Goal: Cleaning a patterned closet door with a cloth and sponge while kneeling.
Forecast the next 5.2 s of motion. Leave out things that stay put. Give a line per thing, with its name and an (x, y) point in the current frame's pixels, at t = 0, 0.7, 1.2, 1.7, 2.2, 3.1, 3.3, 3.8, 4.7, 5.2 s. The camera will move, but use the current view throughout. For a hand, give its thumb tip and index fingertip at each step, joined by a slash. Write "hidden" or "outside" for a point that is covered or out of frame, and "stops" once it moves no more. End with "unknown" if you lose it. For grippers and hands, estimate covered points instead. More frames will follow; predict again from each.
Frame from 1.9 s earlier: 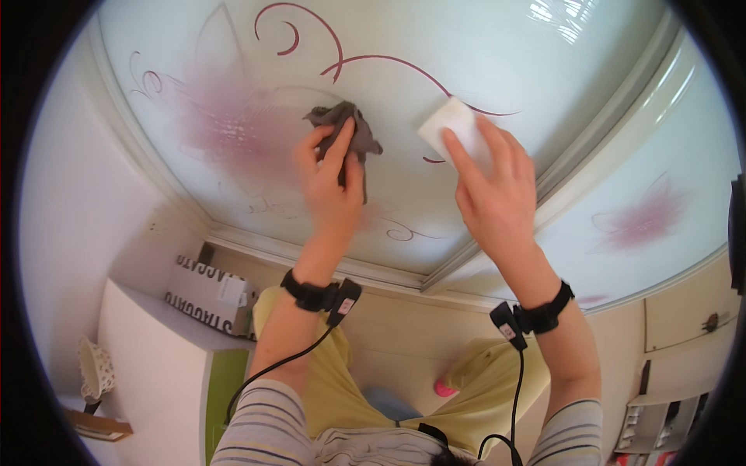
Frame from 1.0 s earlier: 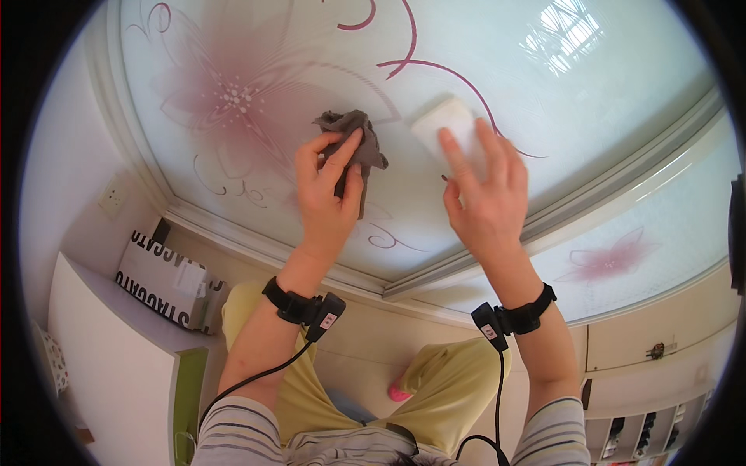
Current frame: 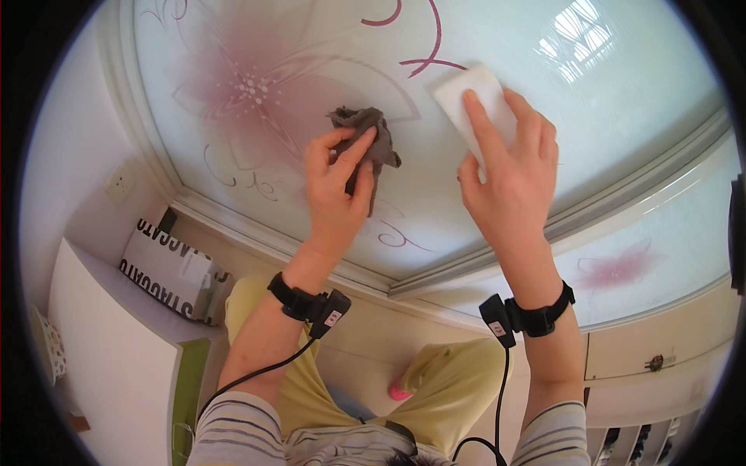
dark gray cloth: (366, 142) (356, 137) (345, 133) (326, 129) (324, 137) (341, 135) (343, 137) (335, 128) (338, 128) (342, 131)
white sponge block: (478, 110) (428, 88) (422, 31) (478, 18) (524, 189) (501, 215) (450, 236) (428, 205) (410, 210) (405, 205)
left hand: (362, 161)/(372, 131) (358, 155)/(361, 125) (349, 152)/(351, 121) (333, 150)/(332, 118) (324, 146)/(321, 118) (343, 151)/(346, 122) (343, 152)/(347, 123) (336, 144)/(337, 115) (333, 136)/(330, 106) (341, 138)/(339, 107)
right hand: (483, 155)/(471, 99) (450, 124)/(424, 82) (449, 76)/(417, 27) (486, 75)/(471, 19) (493, 210)/(529, 182) (473, 238)/(485, 200) (422, 262)/(428, 228) (417, 236)/(409, 203) (404, 234)/(395, 221) (407, 243)/(395, 217)

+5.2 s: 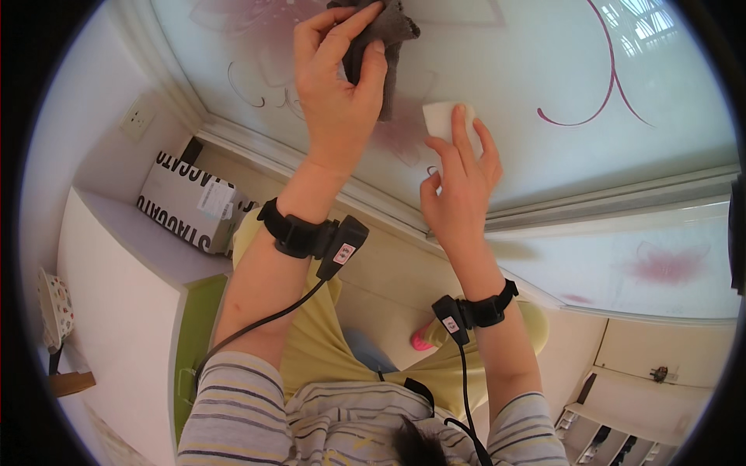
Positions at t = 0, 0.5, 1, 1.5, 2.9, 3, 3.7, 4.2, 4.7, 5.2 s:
dark gray cloth: (380, 35) (382, 39) (379, 36) (377, 33) (365, 29) (340, 25) (490, 131) (415, 87) (450, 162) (437, 120)
white sponge block: (450, 133) (440, 120) (470, 134) (434, 139) (471, 135) (493, 154) (533, 209) (499, 217) (486, 221) (478, 215)
left hand: (378, 43)/(377, 6) (381, 45)/(380, 10) (379, 44)/(377, 8) (377, 41)/(378, 5) (368, 37)/(366, 2) (353, 34)/(347, 4) (465, 149)/(495, 139) (416, 126)/(433, 89) (438, 186)/(449, 178) (425, 155)/(442, 133)
right hand: (448, 178)/(436, 145) (437, 168)/(423, 130) (458, 177)/(446, 142) (436, 179)/(434, 121) (476, 179)/(468, 119) (495, 191)/(492, 133) (521, 240)/(547, 203) (498, 241)/(508, 210) (502, 232)/(486, 214) (495, 221)/(473, 208)

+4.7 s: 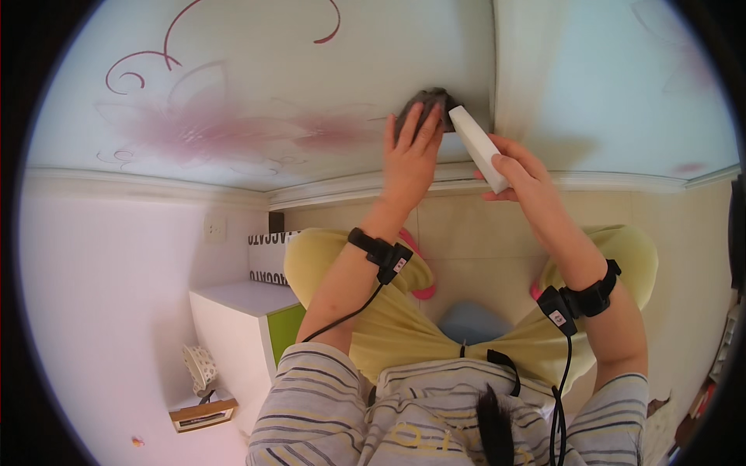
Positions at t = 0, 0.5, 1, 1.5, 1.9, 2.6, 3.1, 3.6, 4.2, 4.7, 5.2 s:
dark gray cloth: (425, 112) (355, 99) (405, 92) (398, 89) (266, 128) (390, 121) (257, 116) (274, 141) (431, 141) (335, 164) (358, 155)
white sponge block: (479, 149) (467, 148) (477, 149) (480, 142) (472, 139) (484, 140) (472, 140) (474, 139) (478, 142) (459, 144) (453, 144)
left hand: (432, 140)/(437, 126) (378, 130)/(369, 104) (426, 133)/(421, 101) (411, 129)/(406, 98) (289, 117)/(251, 113) (424, 132)/(384, 110) (283, 110)/(251, 106) (258, 133)/(253, 129) (411, 135)/(428, 131) (323, 156)/(327, 148) (340, 149)/(340, 143)
right hand: (496, 153)/(485, 139) (479, 146)/(469, 141) (489, 146)/(478, 142) (494, 139)/(485, 134) (486, 137)/(473, 133) (498, 136)/(488, 133) (484, 137)/(482, 132) (487, 138)/(479, 134) (492, 139)/(483, 135) (471, 140)/(466, 138) (462, 141)/(459, 139)

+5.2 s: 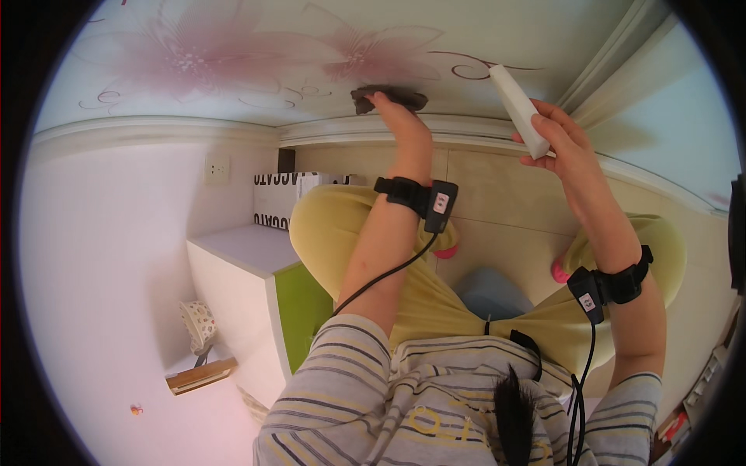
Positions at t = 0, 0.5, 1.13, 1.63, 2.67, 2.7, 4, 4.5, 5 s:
dark gray cloth: (389, 99) (355, 103) (444, 97) (489, 95) outside outside hidden hidden (581, 52)
white sponge block: (520, 111) (526, 112) (531, 129) (531, 137) (481, 69) (485, 69) (600, 64) hidden (626, 78)
left hand: (373, 90)/(369, 84) (337, 96)/(342, 84) (429, 89)/(444, 83) (476, 86)/(491, 83) (351, 36)/outside (367, 31)/outside unknown
right hand: (536, 112)/(522, 106) (541, 108)/(531, 106) (540, 118)/(528, 125) (546, 130)/(532, 135) (502, 69)/(480, 65) (501, 67)/(479, 62) (615, 108)/(611, 58) unknown

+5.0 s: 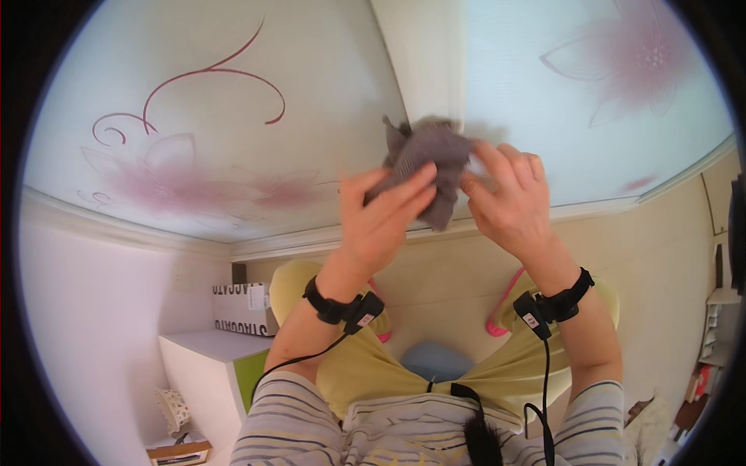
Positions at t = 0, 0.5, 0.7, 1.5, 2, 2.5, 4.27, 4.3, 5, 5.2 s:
dark gray cloth: (424, 167) (459, 196) (455, 201) (459, 198) (466, 198) (389, 159) (455, 174) (454, 174) outside outside
white sponge block: (476, 165) (503, 106) (468, 140) (476, 79) (490, 50) (553, 84) hidden hidden (536, 148) (541, 160)
left hand: (409, 200)/(423, 184) (445, 230)/(454, 212) (450, 227)/(458, 209) (450, 233)/(462, 214) (443, 233)/(462, 216) (365, 204)/(388, 182) (441, 209)/(461, 186) (441, 209)/(461, 186) (198, 119)/outside unknown
right hand: (477, 185)/(452, 159) (524, 141)/(482, 91) (494, 164)/(458, 117) (516, 125)/(483, 29) (520, 107)/(479, 5) (561, 137)/(555, 44) unknown

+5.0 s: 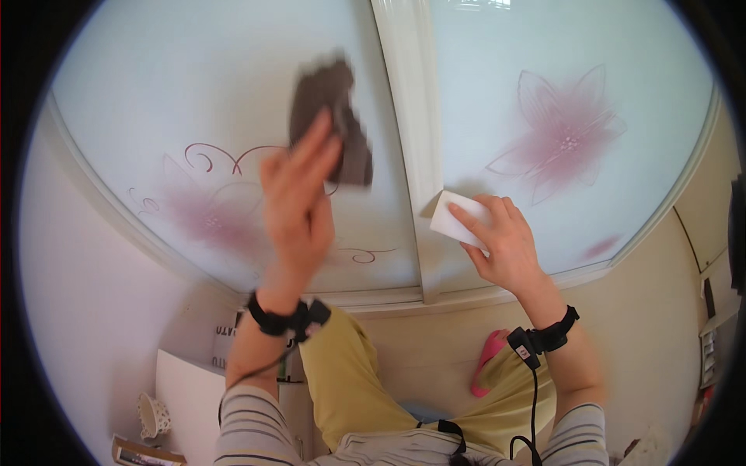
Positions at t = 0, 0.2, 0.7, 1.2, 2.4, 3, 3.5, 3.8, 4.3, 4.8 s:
dark gray cloth: (331, 120) (356, 122) (404, 129) (427, 240) (423, 243) (422, 268) (404, 269) (410, 280) (415, 271) (415, 287)
white sponge block: (462, 219) (467, 226) (481, 239) (487, 230) (477, 262) (471, 268) (450, 273) (451, 274) (448, 278) (452, 273)
left hand: (308, 183)/(332, 137) (351, 3)/outside (399, 170)/(414, 148) (417, 263)/(432, 248) (405, 268)/(428, 256) (409, 284)/(421, 263) (402, 272)/(402, 264) (391, 259)/(403, 260) (406, 265)/(414, 259) (399, 279)/(396, 266)
right hand: (471, 244)/(452, 210) (476, 250)/(464, 214) (488, 260)/(478, 227) (489, 253)/(482, 217) (481, 277)/(456, 264) (483, 283)/(467, 257) (454, 277)/(445, 268) (452, 274)/(441, 267) (450, 277)/(437, 270) (457, 275)/(439, 260)

